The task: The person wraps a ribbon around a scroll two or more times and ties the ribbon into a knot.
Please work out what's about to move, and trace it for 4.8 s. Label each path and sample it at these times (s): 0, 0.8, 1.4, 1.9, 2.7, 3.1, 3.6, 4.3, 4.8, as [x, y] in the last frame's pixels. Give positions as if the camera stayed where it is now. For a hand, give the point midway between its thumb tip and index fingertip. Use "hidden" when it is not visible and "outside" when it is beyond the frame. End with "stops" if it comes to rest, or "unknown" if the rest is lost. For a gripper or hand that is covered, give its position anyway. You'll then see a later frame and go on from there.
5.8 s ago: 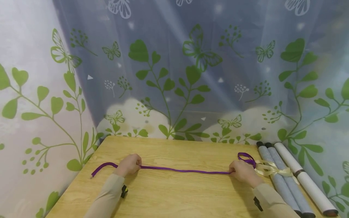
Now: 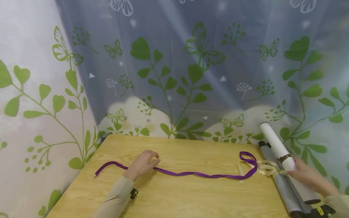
purple ribbon: [192, 173] [192, 173] [192, 173] [192, 173] [192, 173] [192, 173] [183, 174] [199, 174] [198, 168]
white scroll with brown band: [287, 160] [254, 158] [222, 161] [206, 162] [193, 168] [192, 170] stops
left hand: [161, 156] [164, 156] [172, 155] [185, 156] [189, 158] [188, 161] [183, 169] [182, 164] [183, 163]
right hand: [283, 161] [252, 158] [221, 160] [204, 159] [191, 164] [190, 165] [197, 169] [198, 166] [199, 163]

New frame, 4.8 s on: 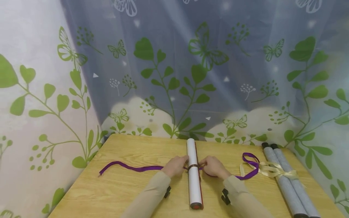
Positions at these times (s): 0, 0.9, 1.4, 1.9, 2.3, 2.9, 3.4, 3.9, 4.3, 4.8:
purple ribbon: [201, 168] [201, 168] [201, 168] [201, 168] [200, 165] [200, 159] [199, 158] [198, 159] [196, 154] [194, 152]
left hand: [186, 164] [185, 161] [185, 162] [179, 163] [177, 155] [187, 145] [190, 139] [193, 136] [192, 137] [190, 139]
right hand: [201, 163] [204, 163] [202, 163] [209, 164] [205, 153] [199, 141] [194, 142] [189, 144] [190, 141] [191, 141]

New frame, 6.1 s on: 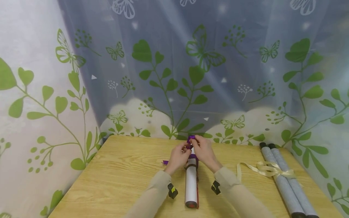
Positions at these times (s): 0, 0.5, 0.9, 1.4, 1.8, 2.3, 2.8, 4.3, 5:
purple ribbon: [193, 155] [192, 155] [194, 156] [193, 154] [197, 154] [194, 154] [192, 158] [192, 162] [191, 162]
left hand: [190, 145] [190, 144] [192, 143] [181, 142] [172, 137] [158, 140] [167, 149] [174, 155] [183, 159]
right hand: [191, 139] [192, 138] [194, 137] [205, 135] [218, 135] [221, 142] [212, 156] [202, 159] [198, 163]

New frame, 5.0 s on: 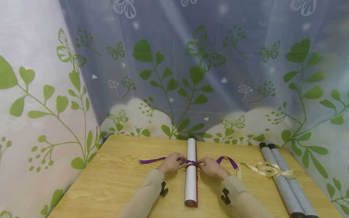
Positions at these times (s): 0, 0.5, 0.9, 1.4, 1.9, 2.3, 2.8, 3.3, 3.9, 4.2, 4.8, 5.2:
left hand: [183, 159] [182, 156] [186, 161] [185, 158] [182, 161] [184, 151] [189, 143] stops
right hand: [198, 163] [199, 161] [196, 165] [197, 160] [200, 161] [206, 159] [211, 150] [207, 130] [194, 121] [192, 138] [191, 142] [188, 142]

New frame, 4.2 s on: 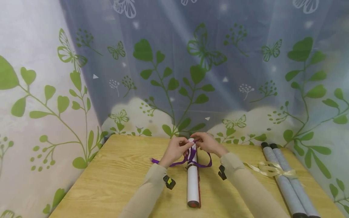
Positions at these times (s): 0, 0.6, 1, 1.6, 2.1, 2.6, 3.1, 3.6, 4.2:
left hand: [192, 144] [192, 143] [191, 141] [188, 142] [183, 156] [175, 143] [173, 145] [191, 153] [208, 175]

